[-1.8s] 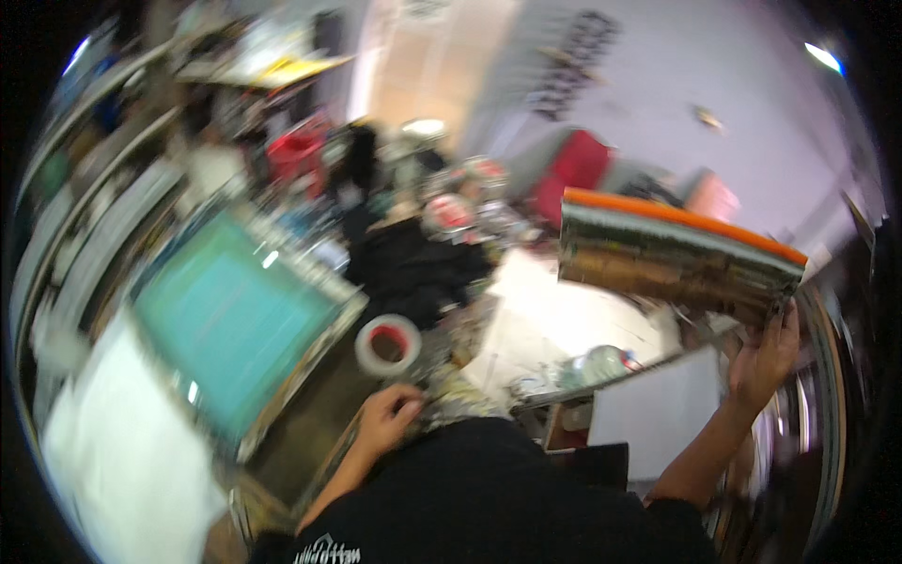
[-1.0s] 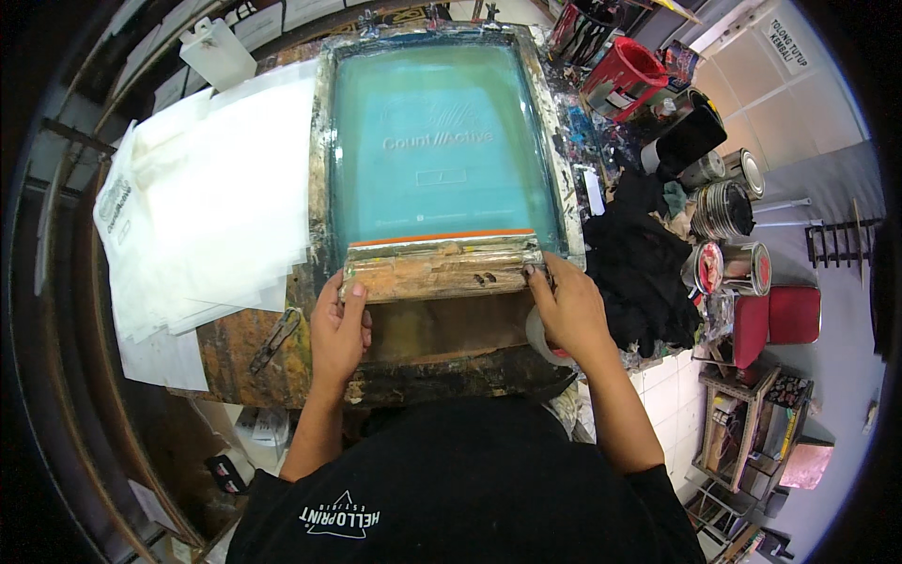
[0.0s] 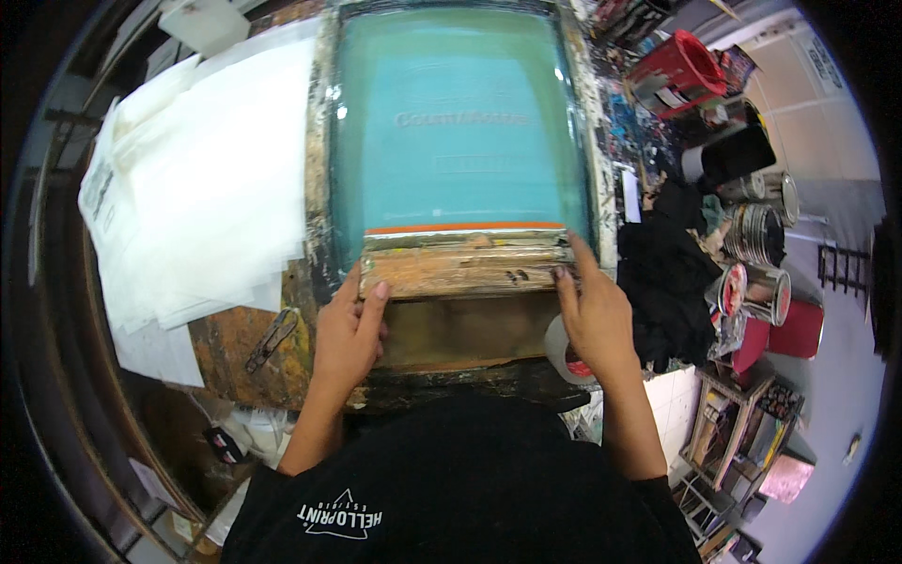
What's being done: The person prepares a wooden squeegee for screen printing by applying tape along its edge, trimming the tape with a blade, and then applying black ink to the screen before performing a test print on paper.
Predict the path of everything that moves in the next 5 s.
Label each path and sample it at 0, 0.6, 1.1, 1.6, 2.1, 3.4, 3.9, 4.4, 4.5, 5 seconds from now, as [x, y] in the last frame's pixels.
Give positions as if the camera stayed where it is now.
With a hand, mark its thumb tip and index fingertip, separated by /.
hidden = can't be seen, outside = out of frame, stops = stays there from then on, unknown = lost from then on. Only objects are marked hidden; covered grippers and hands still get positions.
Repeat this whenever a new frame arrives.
wooden squeegee with orange blade: [467, 261] [463, 261] [464, 260] [462, 260] [457, 263] [470, 233] [492, 208] [541, 318] [532, 317] [448, 286]
left hand: [384, 283]/[365, 258] [381, 281]/[358, 261] [383, 282]/[357, 262] [384, 279]/[359, 255] [401, 300]/[347, 253] [422, 336]/[415, 320] [406, 287]/[416, 224] [434, 328]/[460, 305] [427, 327]/[454, 303] [306, 346]/[380, 279]
right hand: [565, 272]/[575, 242] [557, 271]/[566, 247] [559, 272]/[567, 246] [559, 265]/[565, 239] [491, 296]/[499, 239] [490, 255]/[481, 227] [541, 231]/[513, 175] [592, 323]/[547, 263] [584, 326]/[541, 266] [509, 330]/[509, 284]

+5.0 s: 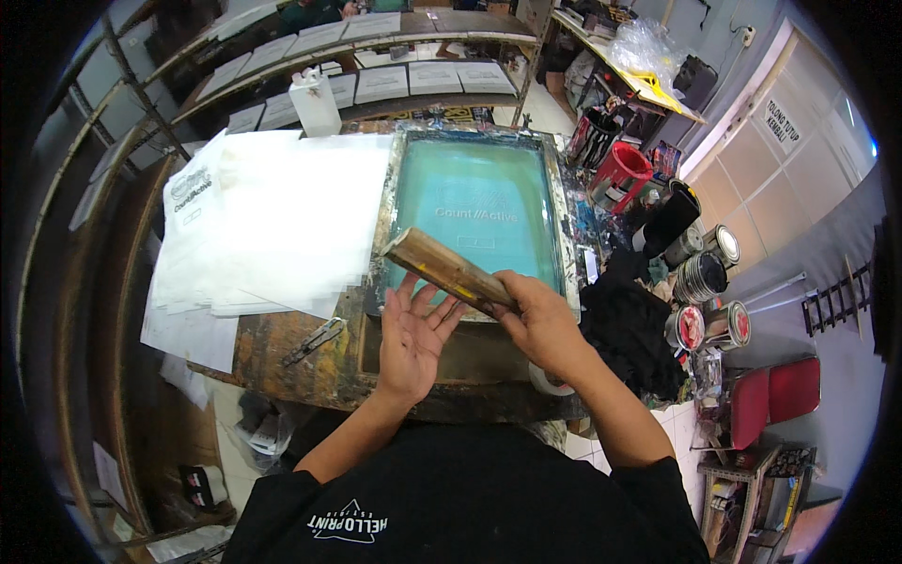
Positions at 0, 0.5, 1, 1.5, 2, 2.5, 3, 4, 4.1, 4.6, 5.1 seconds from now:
wooden squeegee with orange blade: [462, 276] [462, 299] [473, 311] [472, 305] [471, 305] [470, 307] [469, 305] [500, 304] [501, 304] [498, 311] [487, 310]
left hand: [374, 292]/[424, 271] [346, 305]/[379, 287] [414, 338]/[410, 331] [430, 351]/[423, 338] [425, 336]/[403, 301] [436, 333]/[426, 300] [438, 331]/[426, 297] [405, 281]/[403, 248] [406, 284]/[406, 252] [401, 300]/[397, 269] [395, 284]/[403, 267]
right hand: [497, 309]/[497, 278] [493, 312]/[473, 285] [488, 317]/[468, 293] [482, 320]/[469, 292] [475, 326]/[468, 296] [497, 336]/[498, 297] [514, 321]/[534, 292] [584, 334]/[614, 286] [587, 334]/[616, 286] [609, 306]/[608, 294] [593, 311]/[589, 292]

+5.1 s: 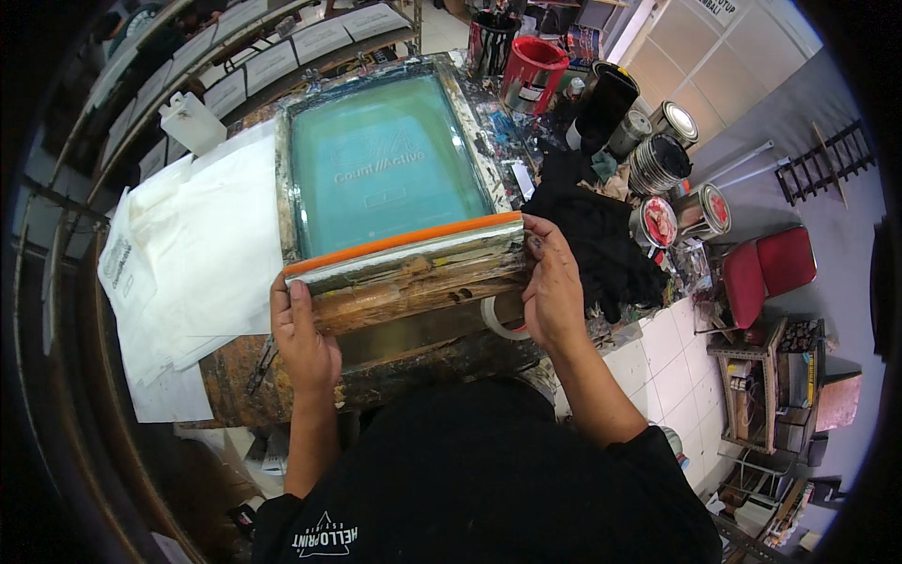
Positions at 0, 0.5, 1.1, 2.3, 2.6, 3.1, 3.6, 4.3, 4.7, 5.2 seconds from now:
wooden squeegee with orange blade: [409, 272] [386, 287] [368, 281] stops
clear tape roll with red core: [509, 312] [509, 312] [509, 312] [487, 303] [432, 306] [436, 327] [432, 311] [515, 249] [595, 319] [613, 420]
strip of clear tape: hidden hidden hidden hidden hidden hidden [363, 329] [370, 290] [323, 446] [321, 551]
left hand: [294, 286]/[300, 262] [303, 296]/[293, 283] [304, 295]/[281, 289] [321, 307]/[281, 300] [421, 373]/[370, 287] [410, 367]/[398, 349] [334, 329]/[334, 329] [260, 313]/[262, 319] [132, 457]/[131, 447] [116, 516]/[104, 505]
right hand: [530, 239]/[519, 217] [462, 281]/[471, 244] [432, 292]/[444, 246] [501, 351]/[496, 326] [453, 356]/[445, 332] [459, 377]/[442, 353] [440, 333]/[446, 300] [497, 250]/[522, 234] [526, 396]/[573, 367] [549, 475]/[588, 484]

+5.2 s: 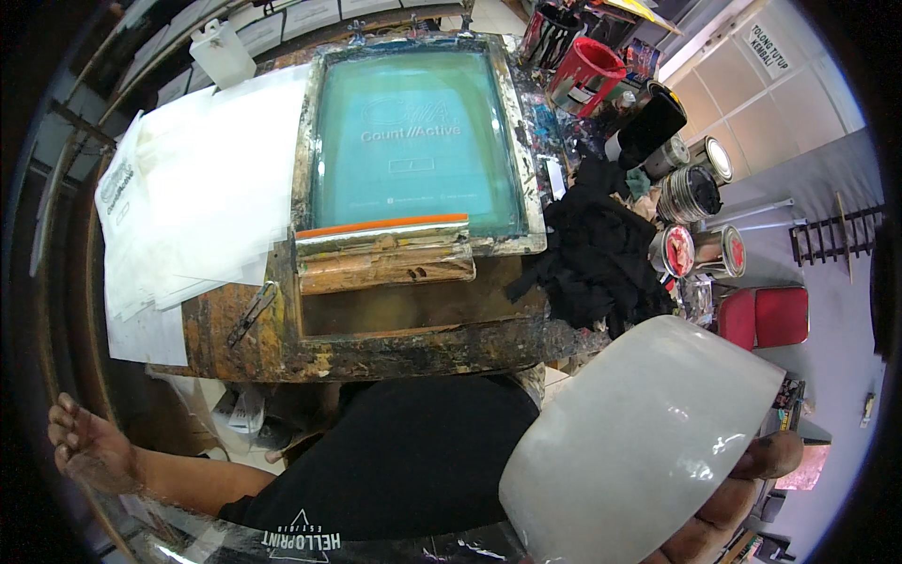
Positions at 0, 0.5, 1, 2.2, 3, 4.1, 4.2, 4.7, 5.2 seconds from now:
clear tape roll with red core: [641, 444] [558, 311] [536, 315] stops
strip of clear tape: [296, 543] [290, 529] [260, 498] [382, 251] [388, 255] stops
left hand: [74, 464]/[63, 452] [72, 423]/[74, 418] [79, 395]/[75, 382] [276, 249]/[276, 254] [288, 244]/[285, 250] [281, 248]/[276, 256] stops
right hand: [573, 494]/[614, 508] [530, 343]/[554, 343] [510, 541]/[530, 517] [492, 224]/[500, 236] [497, 224]/[508, 234] [492, 224]/[500, 234] stops

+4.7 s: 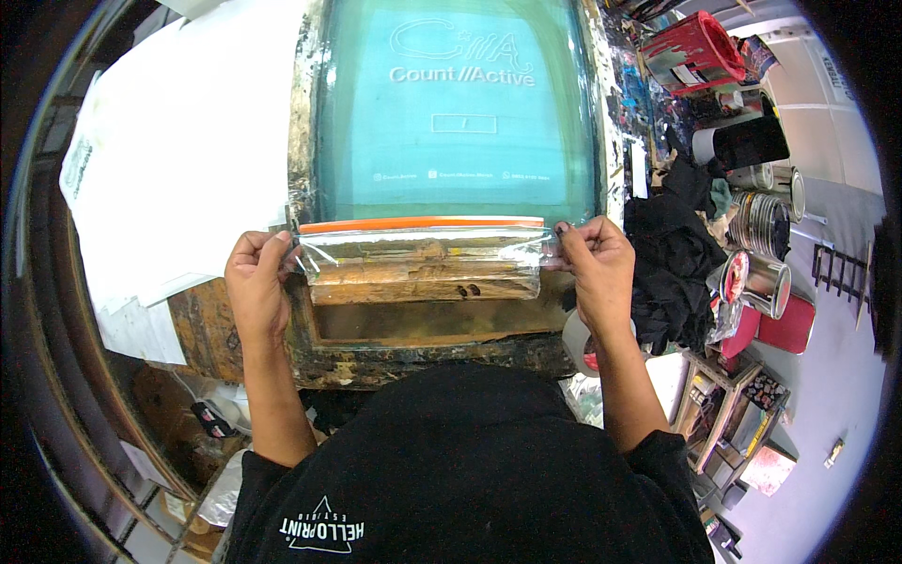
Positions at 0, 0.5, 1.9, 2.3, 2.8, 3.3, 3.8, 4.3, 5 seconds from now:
strip of clear tape: [426, 248] [423, 248] [402, 252] [396, 256] [397, 257] [407, 260] [439, 275] stops
left hand: [281, 233]/[275, 245] [282, 231]/[277, 241] [289, 229]/[286, 239] [290, 227]/[289, 235] [289, 228]/[289, 231] [270, 229]/[248, 221] [373, 314]/[340, 231] [363, 307]/[339, 230] [410, 300]/[411, 223]
right hand: [561, 225]/[569, 240] [556, 226]/[566, 241] [453, 306]/[449, 228] [381, 307]/[362, 226] [360, 293]/[318, 227] [357, 286]/[310, 234] [379, 289]/[361, 228] [487, 296]/[511, 225] [442, 297]/[419, 224]

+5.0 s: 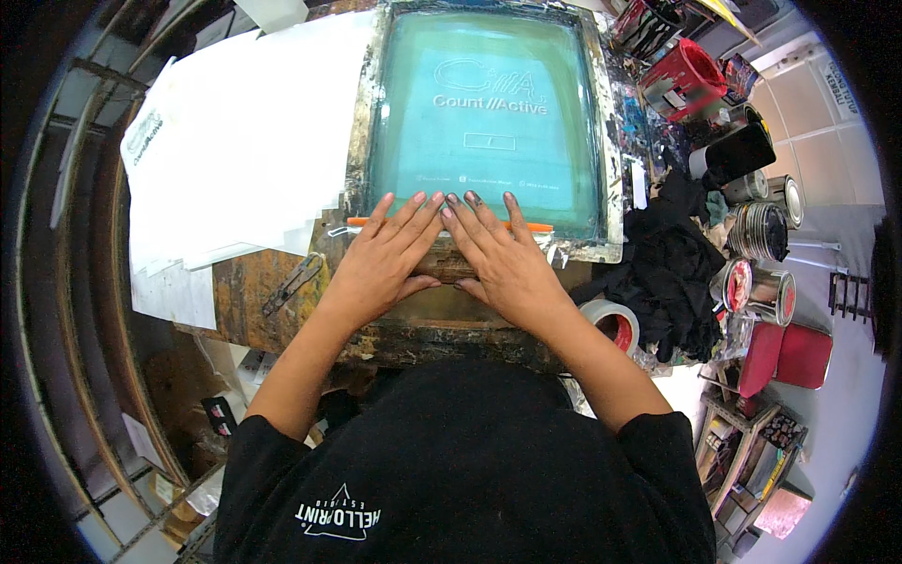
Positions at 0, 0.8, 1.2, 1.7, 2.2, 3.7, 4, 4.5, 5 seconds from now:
wooden squeegee with orange blade: [451, 251] [451, 251] [451, 251] [456, 157] [409, 194] [434, 237] [443, 233] [527, 321] [548, 334]
strip of clear tape: [451, 240] [451, 240] [451, 240] [452, 212] [454, 170] hidden hidden hidden hidden
left hand: [435, 283]/[442, 213] [428, 291]/[433, 217] [447, 281]/[450, 214] [405, 224]/[406, 161] [378, 198]/[425, 155] [466, 279]/[486, 187] [462, 281]/[480, 188] [511, 354]/[511, 227] [526, 369]/[540, 238]
right hand: [463, 284]/[448, 212] [504, 290]/[520, 212] [510, 278]/[511, 214] [517, 360]/[548, 352] [515, 302]/[501, 265] [576, 301]/[608, 257] [559, 337]/[590, 287] [633, 456]/[582, 235] [554, 413]/[617, 273]

